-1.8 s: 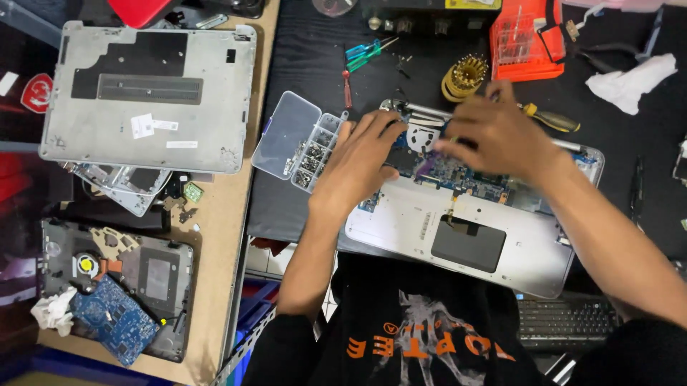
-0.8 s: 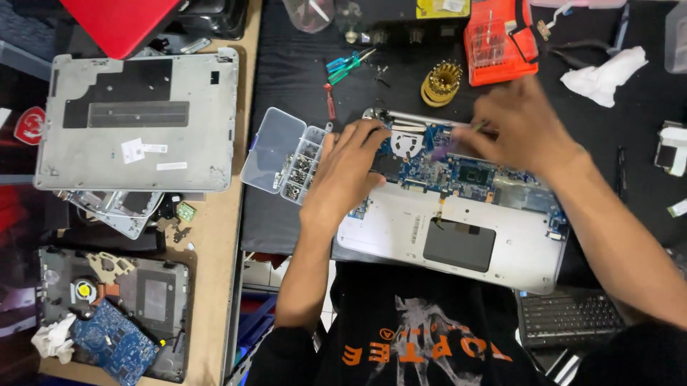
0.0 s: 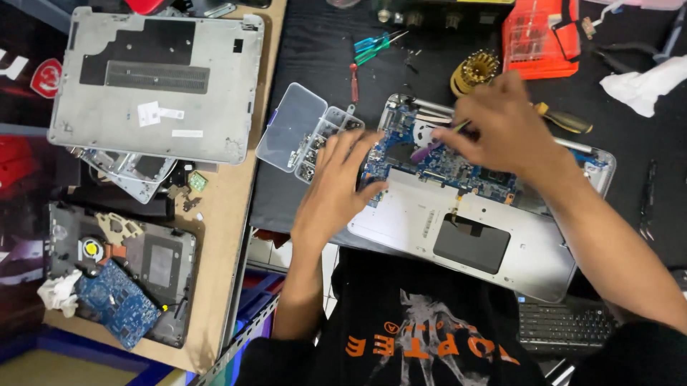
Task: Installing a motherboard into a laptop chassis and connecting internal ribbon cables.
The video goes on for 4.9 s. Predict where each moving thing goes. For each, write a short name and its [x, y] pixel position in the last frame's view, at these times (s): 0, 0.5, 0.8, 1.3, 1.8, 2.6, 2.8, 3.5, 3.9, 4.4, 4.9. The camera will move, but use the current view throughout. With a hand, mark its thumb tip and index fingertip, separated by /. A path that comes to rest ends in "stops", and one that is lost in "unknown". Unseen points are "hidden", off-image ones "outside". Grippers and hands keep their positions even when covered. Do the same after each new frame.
purple toothbrush: [437, 144] [396, 161] [384, 177] [382, 168] [378, 155] [405, 151] [401, 145] [414, 144] [425, 132] [417, 140] [418, 121]
left hand: [386, 184]/[383, 134] [373, 213]/[360, 163] [371, 210]/[358, 171] [374, 215]/[357, 170] [374, 214]/[345, 162] [372, 215]/[353, 169] [373, 214]/[355, 170] [371, 212]/[363, 167] [372, 210]/[367, 165] [373, 210]/[369, 165] [374, 209]/[365, 160]
right hand: [434, 141]/[460, 130] [392, 155]/[425, 144] [379, 169]/[408, 162] [373, 161]/[406, 147] [371, 145]/[408, 134] [403, 137]/[435, 135] [396, 138]/[426, 137] [423, 137]/[446, 147] [439, 136]/[456, 145] [425, 147]/[443, 154] [424, 129]/[441, 138]

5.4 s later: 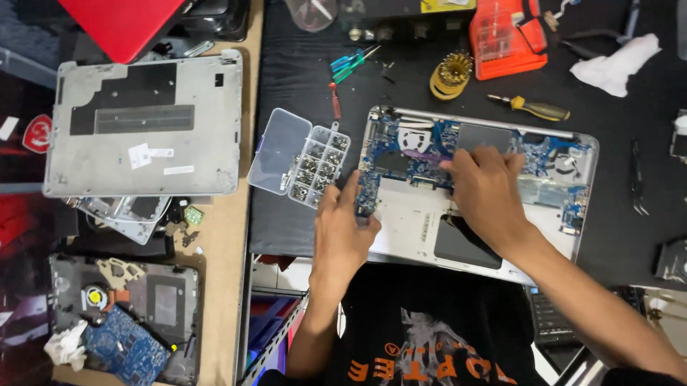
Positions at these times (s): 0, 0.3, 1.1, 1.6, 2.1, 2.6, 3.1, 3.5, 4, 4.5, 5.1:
purple toothbrush: [437, 160] [460, 188] [612, 219] [613, 220] [615, 220] [617, 218] [682, 244] [552, 229] [479, 228] [520, 219] outside
long blue laptop motherboard: [478, 150] [478, 150] [478, 150] [498, 173] [511, 179] [514, 180] [559, 177] [661, 155] [656, 186] [424, 122] [498, 136]
left hand: [371, 220]/[355, 174] [372, 223]/[357, 174] [415, 209]/[423, 162] [412, 190]/[440, 141] [418, 195]/[436, 158] [441, 198]/[447, 149] [451, 198]/[448, 145] [476, 202]/[465, 138] [479, 260]/[488, 136] [456, 257]/[501, 186] [475, 254]/[491, 204]
right hand: [444, 164]/[462, 176] [467, 194]/[483, 197] [622, 228]/[607, 220] [624, 234]/[602, 227] [625, 236]/[603, 224] [627, 235]/[605, 225] [677, 252]/[641, 244] [520, 237]/[488, 227] [455, 220]/[437, 215] [485, 224]/[485, 235] [634, 207]/[628, 208]

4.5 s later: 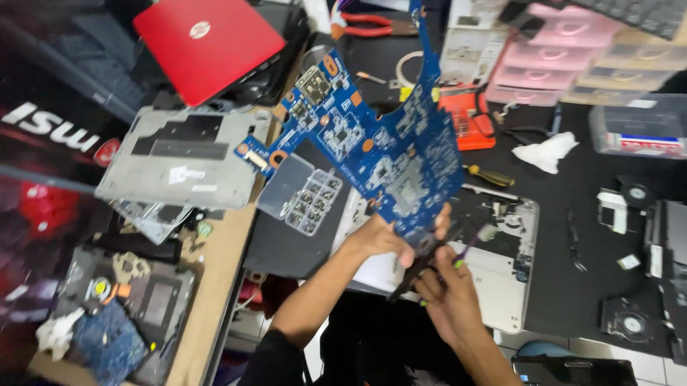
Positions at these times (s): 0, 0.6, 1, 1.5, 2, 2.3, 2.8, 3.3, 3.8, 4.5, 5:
purple toothbrush: [468, 250] [615, 262] [631, 248] [585, 235] [604, 246] [540, 287] [511, 278] [528, 288] [545, 304] [561, 300] [569, 289]
long blue laptop motherboard: [381, 150] [453, 185] [466, 202] [456, 211] [462, 207] [450, 202] stops
left hand: [406, 261]/[442, 210] [427, 270]/[443, 232] [411, 286]/[419, 275] [451, 237]/[480, 185] [454, 237]/[486, 183] [453, 231]/[479, 185] [452, 233]/[478, 189] [450, 231]/[479, 190] [448, 229]/[479, 188] [491, 269]/[519, 239] [515, 271]/[523, 262]
right hand: [440, 251]/[441, 263] [564, 253]/[562, 255] [572, 248]/[571, 251] [538, 235]/[541, 237] [597, 255]/[564, 244] [541, 313]/[548, 291] [517, 302]/[512, 284] [533, 303]/[528, 284] [550, 320]/[548, 300] [580, 304]/[573, 309] [586, 288]/[583, 287]

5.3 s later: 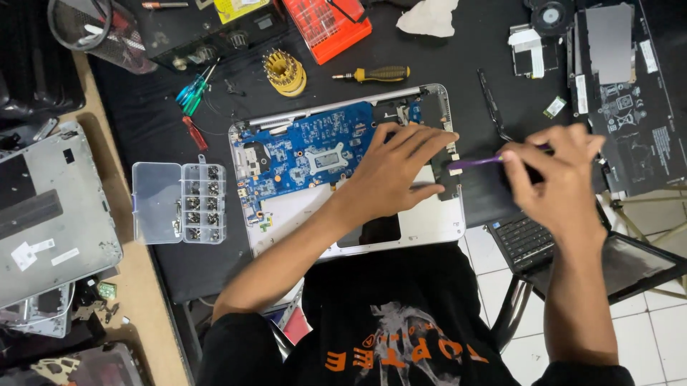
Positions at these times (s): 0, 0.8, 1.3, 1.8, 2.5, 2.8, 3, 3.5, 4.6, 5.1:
purple toothbrush: [493, 161] [490, 141] [489, 120] [478, 108] [455, 119] [465, 87] [463, 93] [480, 74] [443, 108] [447, 110]
left hand: [444, 191]/[454, 139] [442, 190]/[428, 113] [443, 189]/[424, 110] [443, 189]/[424, 110] [414, 167]/[417, 120] [415, 164]/[413, 121] [410, 166]/[410, 126] [405, 166]/[398, 143] [407, 166]/[401, 140] [411, 164]/[409, 132]
right hand: [506, 153]/[502, 152] [503, 133]/[502, 129] [503, 106]/[500, 113] [490, 99]/[492, 102] [462, 111]/[462, 109] [476, 81]/[478, 76] [469, 86]/[471, 84] [493, 61]/[499, 62] [451, 92]/[437, 95] [450, 94]/[439, 91]

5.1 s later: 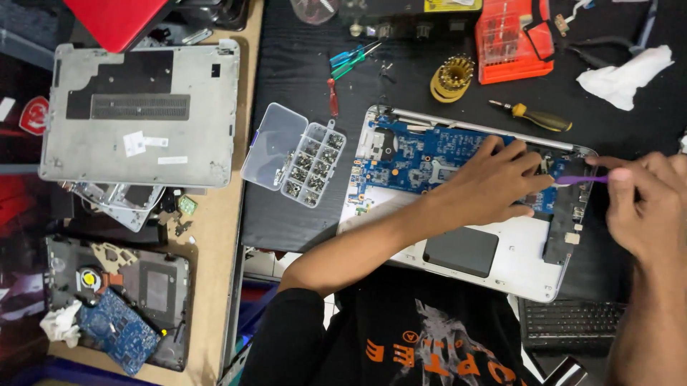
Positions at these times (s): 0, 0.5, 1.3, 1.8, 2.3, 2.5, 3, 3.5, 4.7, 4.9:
purple toothbrush: [598, 179] [586, 185] [584, 185] [595, 184] [624, 194] [609, 198] [607, 185] [613, 153] [552, 197] [548, 191]
left hand: [528, 212]/[545, 183] [396, 134]/[398, 139] [357, 138]/[371, 131] [415, 151]/[421, 132] [499, 197]/[521, 193] [503, 197]/[524, 195] [488, 199]/[524, 198] [487, 193]/[509, 204] [506, 190]/[497, 201] [504, 191]/[497, 199]
right hand: [617, 167]/[593, 157] [609, 177]/[592, 161] [610, 175]/[596, 161] [621, 176]/[621, 177] [656, 188]/[650, 200] [630, 189]/[627, 205] [629, 172]/[634, 182] [637, 140]/[643, 152] [559, 188]/[565, 188] [564, 181]/[567, 188]

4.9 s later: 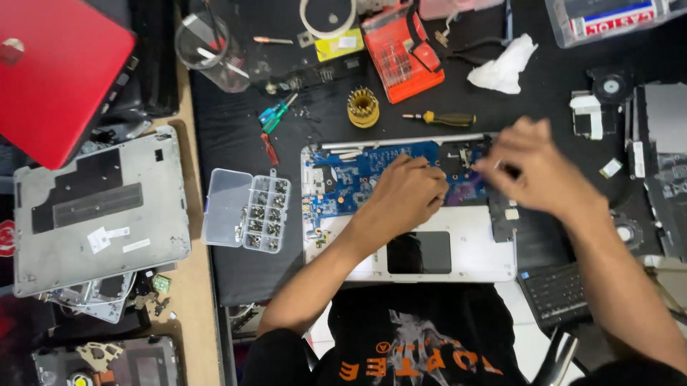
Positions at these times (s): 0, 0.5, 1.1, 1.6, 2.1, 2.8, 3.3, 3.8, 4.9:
purple toothbrush: [472, 181] [470, 175] [490, 175] [498, 181] [492, 182] [464, 182] [450, 170] [449, 155] [455, 147]
left hand: [436, 192]/[434, 200] [437, 191]/[438, 195] [429, 190]/[457, 181] [431, 198]/[451, 192] [430, 196]/[455, 189] [433, 207]/[437, 151] [423, 210]/[429, 134] stops
right hand: [480, 170]/[488, 174] [477, 158]/[487, 165] [498, 162]/[509, 168] [509, 159]/[522, 172] [502, 161]/[510, 171] [466, 163]/[478, 166] [446, 155]/[460, 154] [448, 138]/[457, 138] [470, 134]/[471, 144]

